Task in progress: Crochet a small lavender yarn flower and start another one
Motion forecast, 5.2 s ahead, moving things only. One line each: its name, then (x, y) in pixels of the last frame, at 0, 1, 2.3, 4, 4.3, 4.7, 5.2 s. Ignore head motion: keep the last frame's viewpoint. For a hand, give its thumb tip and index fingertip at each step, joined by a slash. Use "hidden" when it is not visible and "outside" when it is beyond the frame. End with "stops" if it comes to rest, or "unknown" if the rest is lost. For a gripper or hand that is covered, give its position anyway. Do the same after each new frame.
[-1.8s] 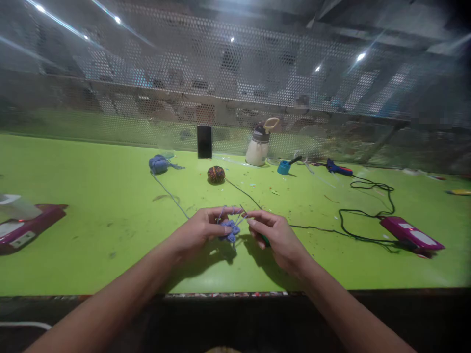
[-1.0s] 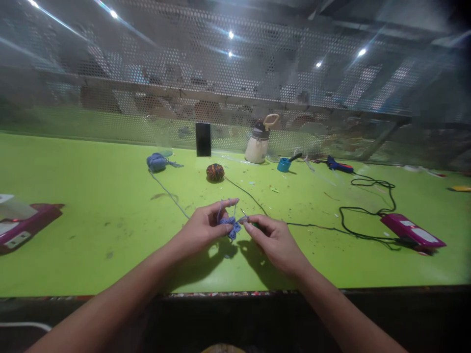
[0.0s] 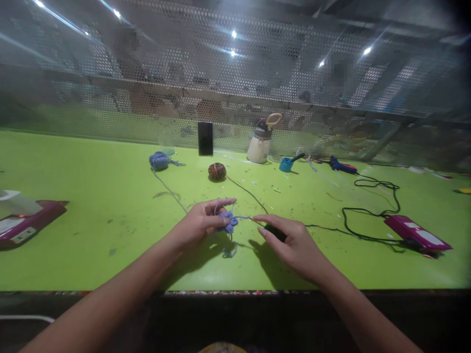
small lavender crochet flower: (229, 222) (229, 218) (236, 235) (249, 231) (247, 235) (250, 234) (242, 243)
lavender yarn ball: (159, 161) (159, 161) (159, 161) (159, 161) (159, 161) (161, 158) (214, 206)
left hand: (233, 222)/(236, 200) (232, 217)/(236, 194) (241, 237)/(243, 193) unknown
right hand: (262, 229)/(252, 220) (243, 206)/(243, 213) (255, 221)/(249, 223) (250, 207)/(243, 208) (245, 212)/(240, 211) stops

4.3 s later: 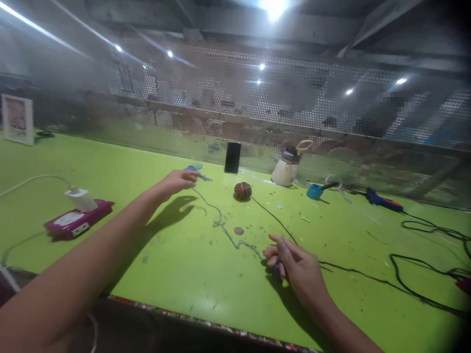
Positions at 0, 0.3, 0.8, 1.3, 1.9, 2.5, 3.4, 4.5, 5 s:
small lavender crochet flower: (277, 268) (280, 267) (272, 277) hidden hidden hidden hidden (276, 247) (264, 270)
lavender yarn ball: (191, 172) (193, 172) (246, 231) (272, 247) (281, 245) (280, 242) (284, 243) (280, 186) (352, 105)
left hand: (199, 184)/(203, 178) (201, 172)/(198, 167) (257, 229)/(257, 227) (273, 237)/(281, 242) (277, 245)/(273, 249) (270, 256)/(271, 257) (251, 218)/(248, 218) (268, 215)/(268, 216) (265, 223)/(264, 226)
right hand: (276, 241)/(267, 238) (277, 241)/(269, 238) (279, 241)/(270, 235) (262, 253)/(263, 238) (267, 249)/(274, 249) (272, 240)/(281, 243) (285, 240)/(287, 229) (292, 172)/(279, 174) (388, 94)/(345, 95)

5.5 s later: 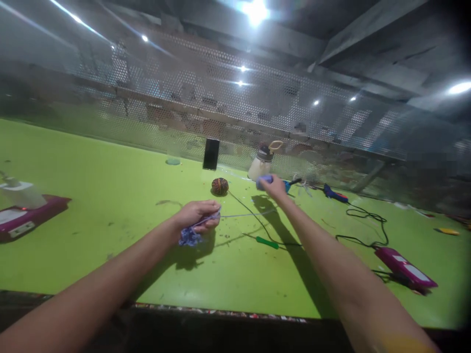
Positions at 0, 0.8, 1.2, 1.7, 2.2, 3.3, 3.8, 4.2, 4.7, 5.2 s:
small lavender crochet flower: (190, 237) (209, 243) (213, 247) (210, 251) (215, 244) (233, 209) (243, 208) (240, 214) (236, 215) (236, 225)
lavender yarn ball: (278, 152) (257, 188) stops
left hand: (221, 209)/(215, 212) (241, 215)/(236, 217) (241, 217)/(243, 217) (240, 211)/(245, 223) (234, 203)/(238, 217) (237, 211)/(237, 211) (237, 208)/(247, 206) (238, 210)/(239, 210) (242, 215)/(241, 215) (241, 226)/(242, 228)

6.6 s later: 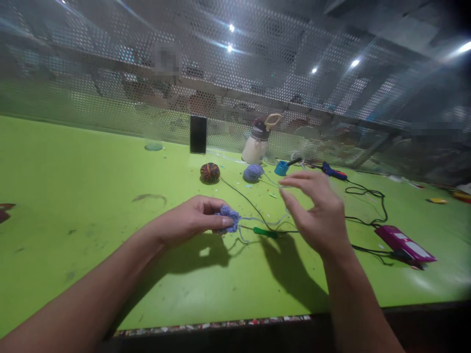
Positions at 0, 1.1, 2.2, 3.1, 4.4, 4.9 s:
small lavender crochet flower: (228, 219) (229, 216) (230, 215) (231, 215) (229, 209) (229, 206)
left hand: (237, 223)/(236, 228) (239, 226)/(235, 226) (239, 224)/(236, 223) (240, 224)/(242, 224) (239, 215)/(237, 213) (239, 211)/(236, 209)
right hand: (283, 193)/(277, 188) (248, 218)/(252, 222) (246, 217)/(251, 220) (252, 210)/(257, 217) (264, 195)/(263, 186) (238, 211)/(239, 220)

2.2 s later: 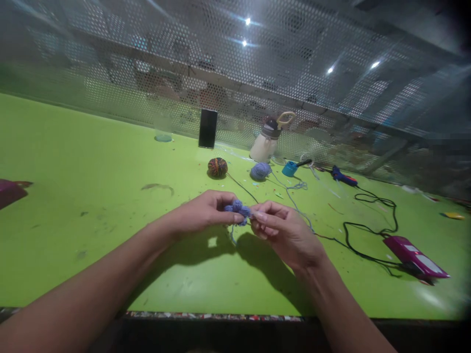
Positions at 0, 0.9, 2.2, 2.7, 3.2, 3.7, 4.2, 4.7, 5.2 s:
left hand: (246, 221)/(244, 220) (248, 221)/(249, 221) (247, 212)/(245, 210) (247, 208)/(244, 206) (247, 209)/(244, 195) (244, 210)/(238, 201) (244, 210)/(240, 201) (246, 210)/(238, 208) (248, 208)/(241, 206)
right hand: (255, 215)/(259, 218) (261, 208)/(265, 215) (273, 194)/(273, 185) (246, 208)/(246, 217) (246, 213)/(245, 217) (244, 213)/(246, 214) (246, 216)/(246, 215) (251, 212)/(250, 213) (260, 211)/(254, 213)

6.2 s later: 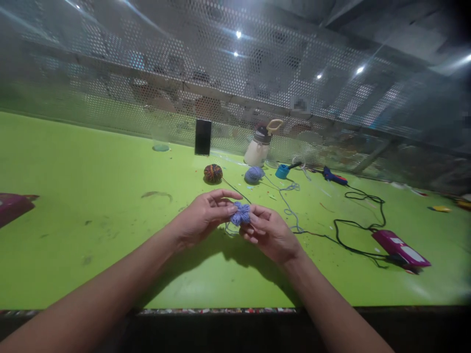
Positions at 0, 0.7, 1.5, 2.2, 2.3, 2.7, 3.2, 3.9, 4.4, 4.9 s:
small lavender crochet flower: (241, 214) (232, 214) (237, 221) (232, 218) (235, 220) (235, 223) (239, 224) (231, 224) (233, 219) (237, 228)
left hand: (241, 211)/(240, 199) (238, 215)/(238, 202) (240, 222)/(241, 202) (236, 219)/(235, 200) (236, 222)/(236, 201) (239, 227)/(241, 208) (239, 227)/(241, 202) (236, 226)/(236, 215) (232, 221)/(237, 223) (239, 237)/(242, 235)
right hand: (248, 216)/(247, 219) (238, 216)/(240, 217) (243, 217)/(246, 221) (240, 210)/(240, 218) (243, 208)/(242, 219) (237, 220)/(242, 225) (246, 217)/(248, 223) (234, 221)/(239, 225) (239, 227)/(242, 229) (246, 231)/(250, 232)

